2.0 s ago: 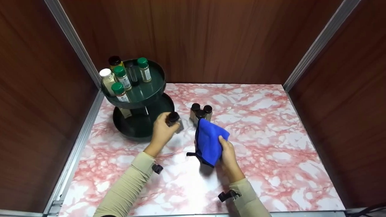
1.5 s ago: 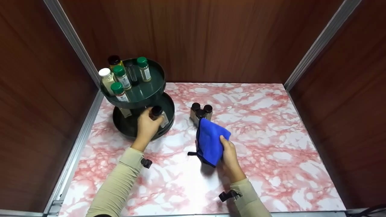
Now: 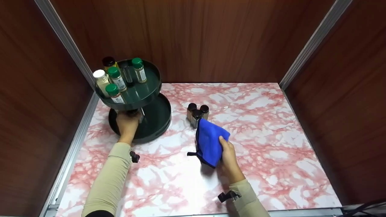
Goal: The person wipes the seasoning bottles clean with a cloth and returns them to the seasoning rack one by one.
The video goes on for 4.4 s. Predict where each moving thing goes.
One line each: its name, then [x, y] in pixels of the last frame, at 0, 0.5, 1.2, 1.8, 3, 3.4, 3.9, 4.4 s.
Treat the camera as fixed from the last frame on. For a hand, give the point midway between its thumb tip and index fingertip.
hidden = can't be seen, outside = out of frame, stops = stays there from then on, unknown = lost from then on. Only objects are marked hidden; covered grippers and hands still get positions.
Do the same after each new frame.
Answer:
left hand: [140, 112] [139, 112] [140, 113] [136, 107] [173, 106] [181, 107] [188, 107] [190, 106]

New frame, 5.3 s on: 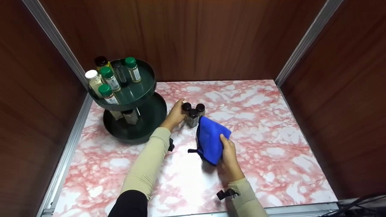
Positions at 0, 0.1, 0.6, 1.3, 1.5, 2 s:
black-capped bottle of brown seasoning: [186, 110] [185, 111] [182, 112] [177, 113] [180, 118] [189, 132]
blue cloth with black trim: [210, 140] [210, 140] [211, 140] [216, 137] [217, 136] [222, 132]
left hand: [187, 105] [187, 105] [186, 110] [182, 110] [184, 115] [194, 130]
right hand: [221, 133] [221, 132] [222, 132] [226, 130] [228, 129] [231, 126]

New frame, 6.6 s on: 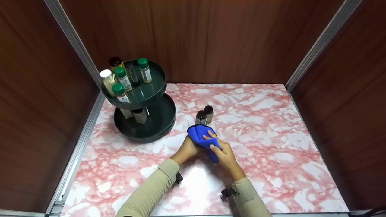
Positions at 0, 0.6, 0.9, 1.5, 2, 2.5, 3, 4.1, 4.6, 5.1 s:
blue cloth with black trim: [203, 137] [214, 142] [216, 138] [216, 139] [215, 141] [217, 136] [216, 138] [218, 136] [214, 141] [214, 139]
right hand: [211, 139] [221, 136] [223, 132] [224, 133] [223, 135] [226, 130] [225, 131] [227, 128] [221, 134] [222, 132]

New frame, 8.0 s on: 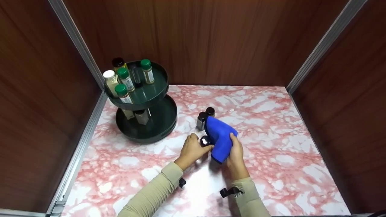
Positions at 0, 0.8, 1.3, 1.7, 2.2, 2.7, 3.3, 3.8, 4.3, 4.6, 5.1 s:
right hand: [232, 131] [231, 128] [223, 135] [226, 129] [223, 136] [224, 135] [226, 133] [227, 130] [224, 134] [228, 132] [233, 130]

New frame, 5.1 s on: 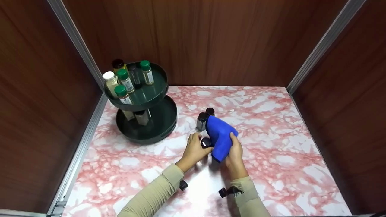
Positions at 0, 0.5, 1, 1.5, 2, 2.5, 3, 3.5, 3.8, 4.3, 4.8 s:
black-capped bottle of brown seasoning: [206, 144] [204, 143] [204, 144] [204, 144] [203, 143] [205, 144] [205, 144] [204, 144] [203, 142] [202, 138] [202, 135]
blue cloth with black trim: [222, 137] [219, 135] [214, 142] [215, 140] [214, 136] [215, 138] [213, 142] [216, 139] stops
right hand: [233, 130] [229, 128] [221, 135] [223, 133] [225, 129] [224, 130] [221, 135] [225, 132] [226, 133] [218, 136] [225, 132]

